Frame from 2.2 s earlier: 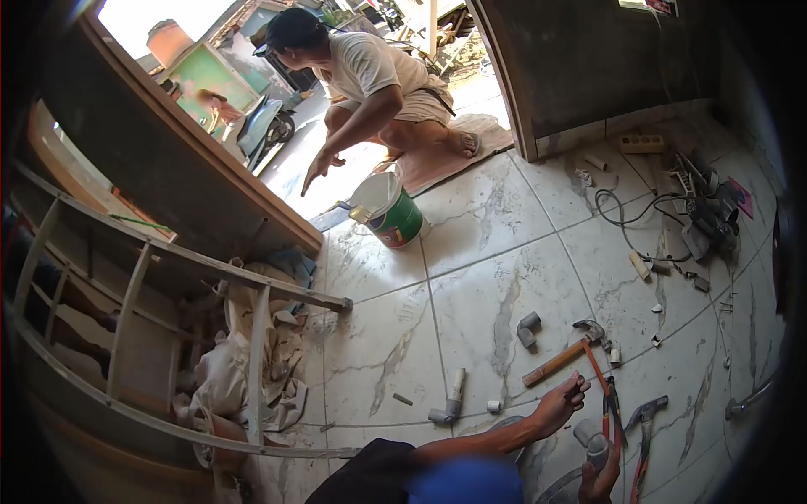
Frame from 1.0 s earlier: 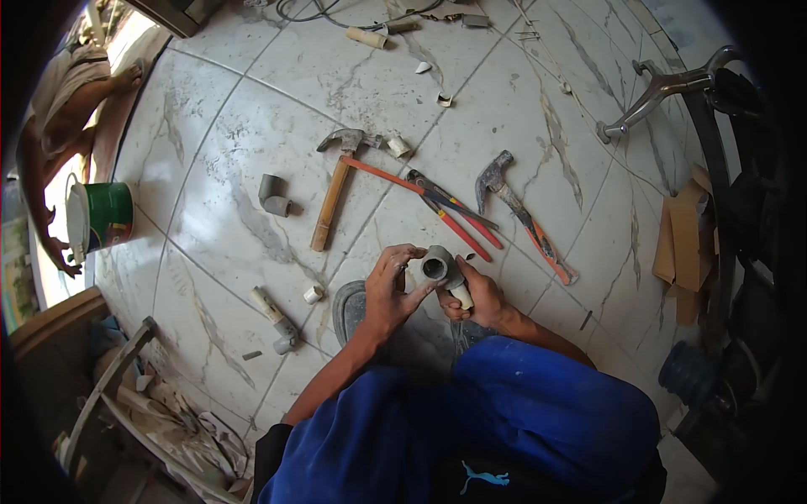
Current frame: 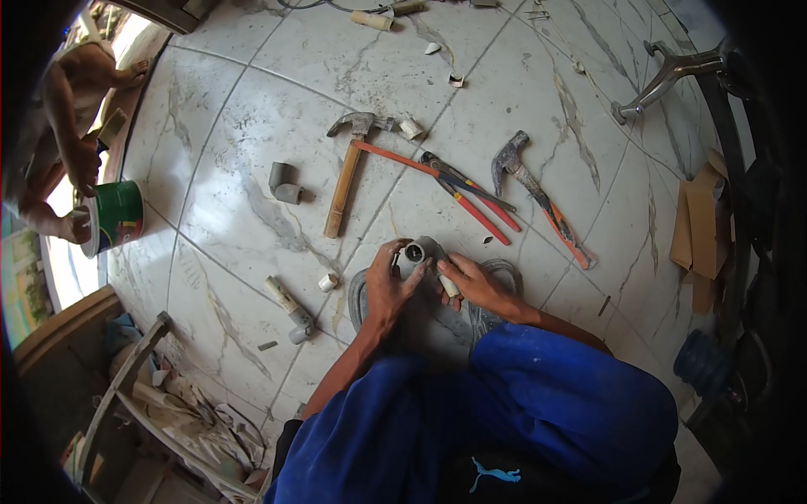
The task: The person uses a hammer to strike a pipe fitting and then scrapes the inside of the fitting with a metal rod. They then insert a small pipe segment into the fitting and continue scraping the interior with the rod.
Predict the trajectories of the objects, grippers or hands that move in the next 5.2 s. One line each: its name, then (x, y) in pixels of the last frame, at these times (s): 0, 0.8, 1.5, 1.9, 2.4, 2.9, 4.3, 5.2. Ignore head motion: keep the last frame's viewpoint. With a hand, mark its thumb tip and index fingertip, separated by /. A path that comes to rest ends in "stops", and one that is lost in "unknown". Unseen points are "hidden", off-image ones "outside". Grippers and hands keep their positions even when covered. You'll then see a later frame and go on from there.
gray PVC elbow fitting with white pipe stub: (425, 256) (414, 273) (398, 293) stops
claw hammer with orange and black handle: (538, 193) (538, 193) (538, 193) (538, 193) (535, 193) (537, 200) (463, 302) (473, 322)
thin metal rod: hidden (397, 262) (363, 280) (390, 298) (395, 294) hidden hidden (399, 300)
left hand: (425, 261)/(406, 241) (403, 279)/(416, 256) (367, 281)/(367, 276) (393, 321)/(395, 313) (398, 317)/(405, 308) (398, 313)/(401, 304) (396, 304)/(393, 292) (393, 305)/(392, 286)
right hand: (440, 256)/(437, 271) (413, 286)/(419, 260) (407, 305)/(405, 281) (460, 262)/(460, 247) (536, 211)/(551, 194) (535, 217)/(540, 211) (476, 313)/(473, 289) (470, 326)/(468, 298)

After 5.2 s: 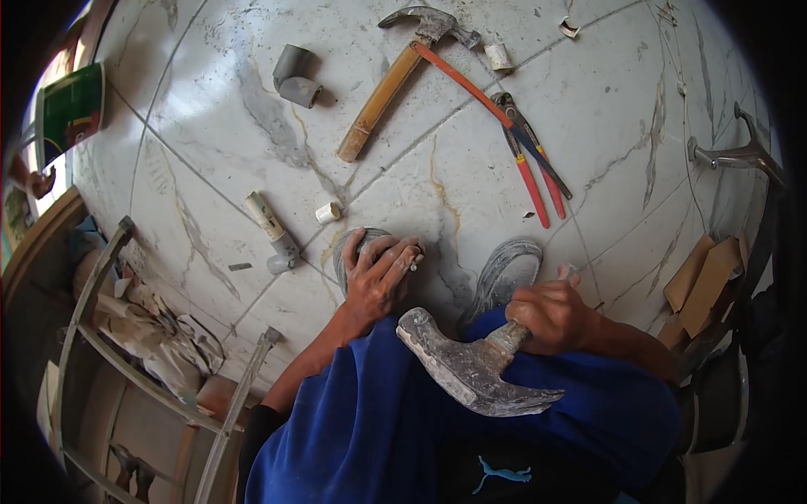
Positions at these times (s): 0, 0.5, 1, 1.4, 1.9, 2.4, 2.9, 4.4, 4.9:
claw hammer with orange and black handle: (507, 338) (501, 295) (506, 310) (533, 301) (545, 295) (498, 331) (495, 320) (554, 280) (549, 279)
thin metal rod: (415, 262) (414, 265) (412, 268) (411, 271) (414, 278) (418, 268) (415, 265) (402, 246) (417, 254)
left hand: (406, 265)/(412, 243) (402, 255)/(409, 232) (405, 266)/(409, 245) (407, 270)/(411, 257) (413, 270)/(417, 261) (410, 267)/(414, 250) (409, 266)/(411, 247) (404, 247)/(408, 240) (409, 251)/(416, 243)
right hand: (499, 336)/(511, 309) (497, 305)/(513, 276) (491, 318)/(502, 289) (508, 308)/(514, 287) (526, 314)/(530, 285) (498, 326)/(509, 307) (494, 324)/(506, 303) (530, 285)/(534, 261) (532, 285)/(537, 261)

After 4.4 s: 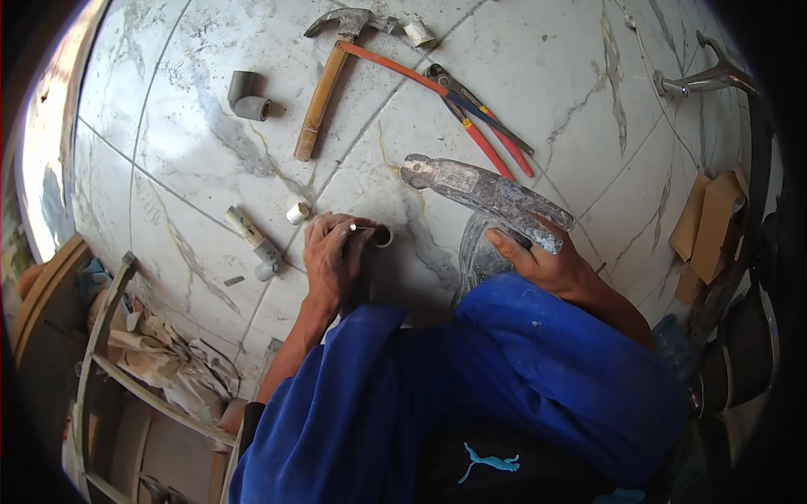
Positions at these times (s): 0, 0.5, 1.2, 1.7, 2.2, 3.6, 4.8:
claw hammer with orange and black handle: (507, 224) (509, 225) (509, 244) (467, 190) (465, 163) (472, 264) (498, 247)
thin metal rod: (363, 228) (378, 234) (372, 232) (356, 237) (369, 240) (382, 244) (394, 244)
left hand: (366, 229)/(368, 222) (371, 232)/(375, 223) (370, 230)/(371, 220) (358, 243)/(360, 233) (369, 241)/(362, 240) (384, 255)/(379, 247) (385, 259)/(385, 241)
right hand: (488, 238)/(489, 213) (492, 239)/(497, 217) (493, 273)/(491, 240) (463, 239)/(444, 183) (457, 206)/(452, 171) (466, 290)/(459, 240) (492, 272)/(493, 250)

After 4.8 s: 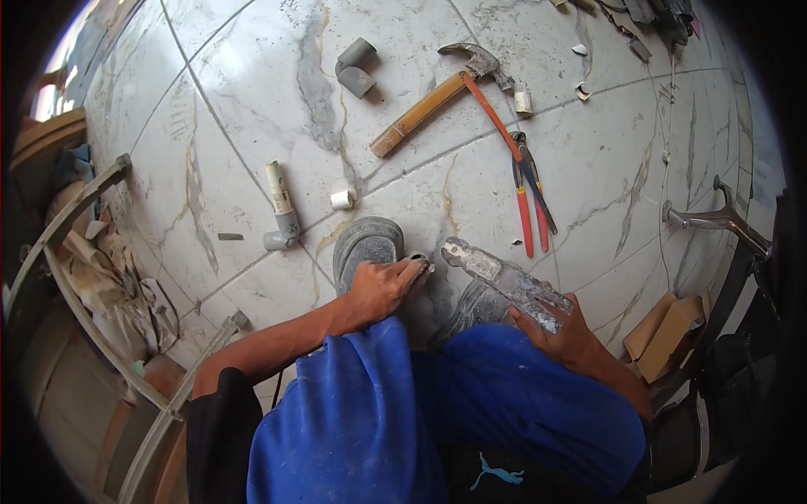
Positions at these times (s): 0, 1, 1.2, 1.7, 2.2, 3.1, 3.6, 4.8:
gray PVC elbow fitting with white pipe stub: (420, 262) (420, 262) (420, 262) (420, 262) (420, 262) (433, 242) (492, 287) (481, 290)
claw hammer with orange and black handle: (527, 299) (511, 316) (505, 331) (532, 318) (528, 299) (552, 295) (579, 319) (585, 325)
thin metal rod: (427, 266) (428, 271) (427, 272) (426, 276) (399, 228) (438, 244) hidden (479, 287)
left hand: (413, 276)/(421, 261) (411, 281)/(422, 265) (409, 281)/(421, 266) (412, 282)/(417, 273) (396, 239)/(388, 216) (434, 255)/(420, 234) (501, 280)/(470, 271) (475, 301)/(488, 283)
right hand: (515, 317)/(523, 299) (506, 332)/(514, 305) (498, 339)/(506, 311) (513, 331)/(519, 307) (511, 313)/(517, 288) (538, 310)/(547, 287) (571, 321)/(571, 318) (575, 320)/(576, 317)

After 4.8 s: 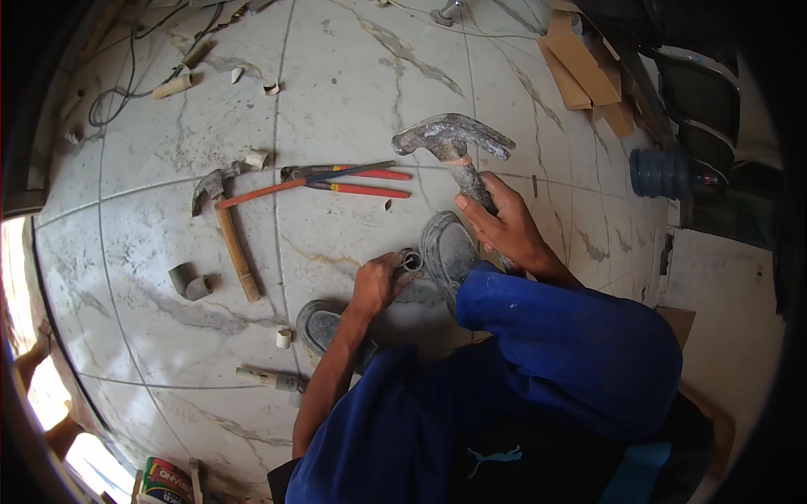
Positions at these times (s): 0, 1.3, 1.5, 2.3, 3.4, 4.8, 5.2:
gray PVC elbow fitting with white pipe stub: (411, 261) (414, 244) stops
claw hammer with orange and black handle: (474, 186) (437, 115) (456, 112) (482, 156) (464, 231) (484, 204) (502, 215)
thin metal rod: (407, 262) (403, 238) (389, 253) (407, 257) hidden hidden hidden
left hand: (417, 272)/(409, 250) (389, 227)/(399, 230) (386, 246)/(394, 246) (403, 255)/(407, 246) (408, 257)/(404, 247) (393, 241)/(404, 243) (410, 234)/(408, 238)
right hand: (459, 199)/(462, 192) (431, 120)/(435, 126) (453, 119)/(458, 125) (475, 163)/(467, 150) (470, 244)/(474, 229) (484, 225)/(467, 206) (498, 237)/(485, 209)

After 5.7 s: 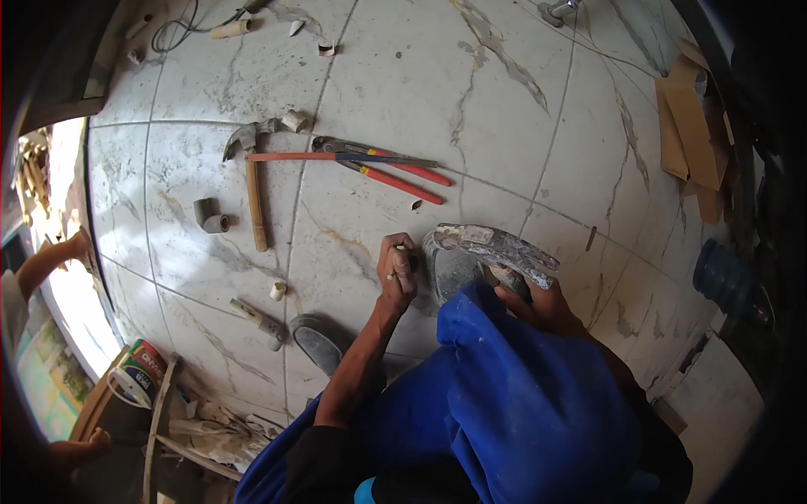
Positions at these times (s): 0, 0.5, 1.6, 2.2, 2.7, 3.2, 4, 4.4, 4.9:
claw hammer with orange and black handle: (507, 271) (509, 262) (489, 284) (520, 288) (526, 278) (517, 282) (496, 291) (505, 292) (501, 298)
thin metal rod: (403, 251) (418, 283) hidden hidden (387, 252) hidden hidden hidden hidden
left hand: (398, 247)/(412, 254) (423, 254)/(415, 255) (415, 242)/(416, 246) (418, 246)/(418, 250) (366, 239)/(383, 237) (396, 245)/(404, 252) (428, 250)/(423, 252) stops
right hand: (497, 290)/(501, 255) (504, 278)/(506, 252) (488, 303)/(483, 285) (496, 304)/(496, 281) (515, 292)/(516, 261) (511, 297)/(506, 271) (490, 307)/(492, 281) (491, 306)/(494, 283) (492, 308)/(487, 283)

